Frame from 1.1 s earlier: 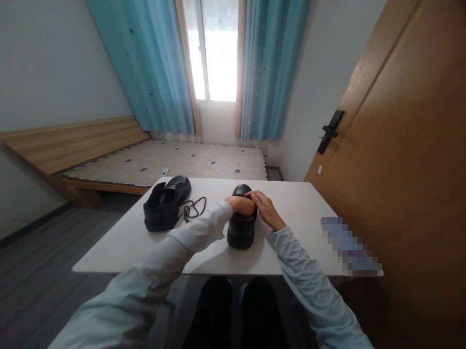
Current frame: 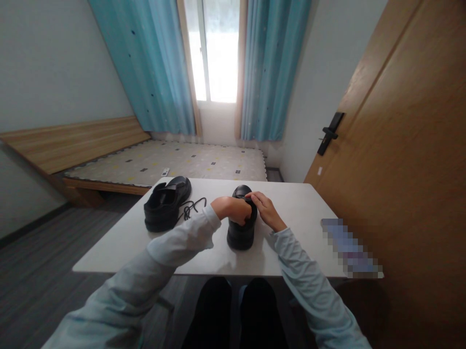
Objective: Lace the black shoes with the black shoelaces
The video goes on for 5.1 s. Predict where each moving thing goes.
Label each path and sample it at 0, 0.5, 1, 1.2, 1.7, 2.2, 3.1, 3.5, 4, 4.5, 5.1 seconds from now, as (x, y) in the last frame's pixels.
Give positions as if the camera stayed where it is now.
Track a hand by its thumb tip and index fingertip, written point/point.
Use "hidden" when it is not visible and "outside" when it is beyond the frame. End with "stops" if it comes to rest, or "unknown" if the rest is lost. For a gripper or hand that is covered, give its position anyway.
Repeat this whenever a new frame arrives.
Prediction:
black shoelace: (191, 208) (191, 208) (191, 208) (191, 208) (191, 208) (198, 208) (212, 204) (218, 212) (216, 211) (216, 213) (215, 221)
left hand: (242, 220)/(241, 225) (240, 220)/(240, 224) (243, 220)/(244, 222) (241, 219)/(241, 224) (249, 213)/(249, 217) (198, 193)/(199, 194) (222, 179)/(227, 173) (239, 186)/(242, 183) (234, 186)/(234, 183) (232, 190)/(236, 185) (242, 193)/(246, 193)
right hand: (252, 195)/(245, 198) (252, 195)/(246, 198) (251, 195)/(245, 198) (251, 195)/(245, 198) (248, 199)/(246, 200) (247, 199)/(246, 200) (248, 198)/(246, 198) (249, 196)/(249, 186) (245, 199)/(245, 193) (252, 194)/(247, 189) (242, 202)/(245, 191)

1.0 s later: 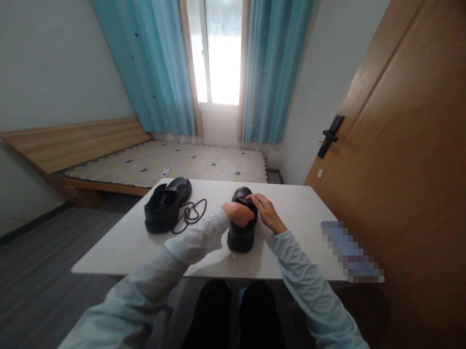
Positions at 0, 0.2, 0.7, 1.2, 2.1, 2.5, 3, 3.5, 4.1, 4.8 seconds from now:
black shoelace: (191, 213) (191, 213) (191, 213) (199, 210) (213, 206) (219, 214) (217, 213) (217, 214) (216, 223) (219, 213)
left hand: (243, 222)/(244, 224) (242, 221)/(242, 226) (249, 215)/(249, 219) (199, 195)/(199, 196) (223, 181)/(228, 175) (240, 188)/(243, 185) (235, 188)/(235, 185) (232, 192)/(237, 187) (243, 195)/(247, 195) (230, 193)/(231, 194)
right hand: (252, 197)/(246, 200) (252, 197)/(245, 200) (248, 201)/(246, 202) (248, 201)/(246, 202) (248, 200)/(246, 200) (249, 199)/(249, 188) (246, 202)/(246, 195) (252, 196)/(248, 191) (243, 204)/(246, 193) (239, 208)/(239, 209)

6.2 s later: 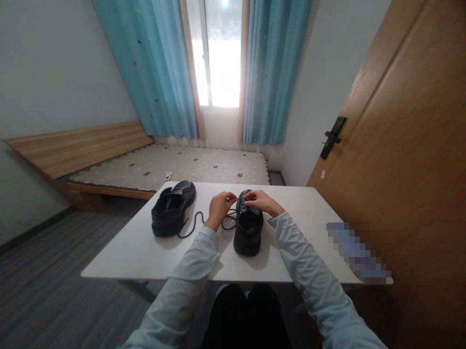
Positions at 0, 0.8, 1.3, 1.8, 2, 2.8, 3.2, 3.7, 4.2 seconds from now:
black shoelace: (228, 216) (229, 218) (228, 219) (227, 226) (228, 225) (205, 220) stops
left hand: (237, 199)/(237, 200) (239, 199)/(239, 200) (239, 199)/(240, 198) (245, 197)/(248, 195) (246, 199)/(247, 195) (256, 194)/(256, 194) (255, 195)/(257, 196) (255, 198)/(259, 199) (257, 200)/(260, 201)
right hand: (245, 204)/(242, 200) (245, 199)/(242, 198) (245, 199)/(244, 200) (247, 196)/(246, 197) (253, 193)/(251, 194) (257, 190)/(259, 193) (255, 198)/(259, 196) (265, 201)/(264, 196) (265, 201)/(263, 198)

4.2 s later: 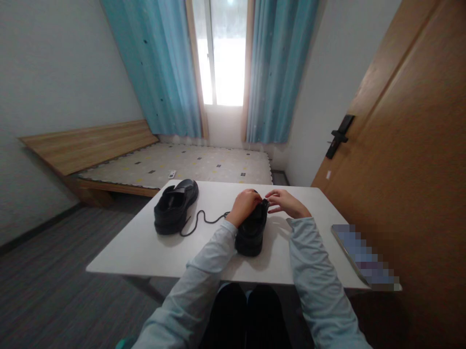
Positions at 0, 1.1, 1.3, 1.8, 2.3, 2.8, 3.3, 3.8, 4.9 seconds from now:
black shoelace: (207, 220) (231, 214) (232, 213) (240, 199) (253, 201) (260, 201) (263, 200) (265, 203) (248, 198)
left hand: (260, 200)/(263, 201) (246, 194)/(243, 199) (246, 198)/(242, 201) (236, 195)/(235, 193) (230, 195)/(232, 194) (232, 197)/(229, 197) (209, 181)/(206, 181) (214, 179)/(214, 176) (248, 196)/(243, 194)
right hand: (268, 201)/(266, 198) (265, 203)/(267, 205) (268, 202)/(269, 205) (280, 195)/(284, 197) (305, 188)/(305, 188) (332, 187)/(332, 187) (345, 189)/(346, 191) (351, 185)/(347, 190) (245, 197)/(248, 197)

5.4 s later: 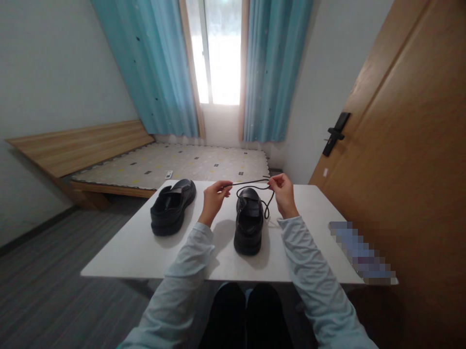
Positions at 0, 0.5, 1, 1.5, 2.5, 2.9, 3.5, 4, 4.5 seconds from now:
black shoelace: (256, 189) (253, 191) (246, 191) (244, 193) (252, 173) (246, 160) (248, 161) (252, 147) (257, 143)
left hand: (233, 187)/(232, 185) (215, 177)/(213, 174) (243, 192)/(240, 187) (244, 194)/(242, 191) (248, 149)/(246, 148) (244, 113)/(242, 115) (250, 110)/(249, 108) (255, 87)/(254, 86) (253, 75)/(257, 74)
right hand: (268, 177)/(272, 180) (263, 181)/(266, 184) (249, 187)/(249, 189) (244, 192)/(245, 195) (245, 195)/(245, 187) (250, 193)/(251, 190) (266, 177)/(260, 185) (241, 199)/(250, 183) (242, 200)/(252, 186)

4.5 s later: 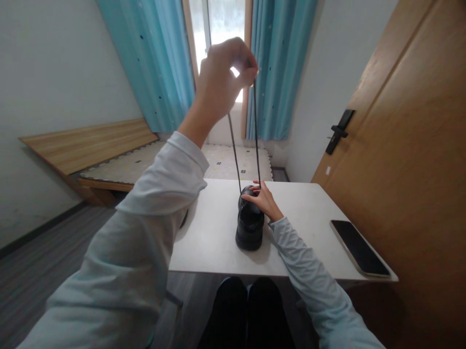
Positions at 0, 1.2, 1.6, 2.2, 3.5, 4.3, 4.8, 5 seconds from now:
black shoelace: (256, 139) (229, 200) (230, 202) (236, 202) (230, 198) (236, 200) stops
left hand: (251, 73)/(255, 72) (244, 179)/(243, 179) (238, 186)/(238, 186) (253, 184)/(252, 184) (236, 173)/(237, 172) (238, 195)/(239, 196) stops
right hand: (242, 196)/(252, 182) (333, 192)/(334, 191) unknown

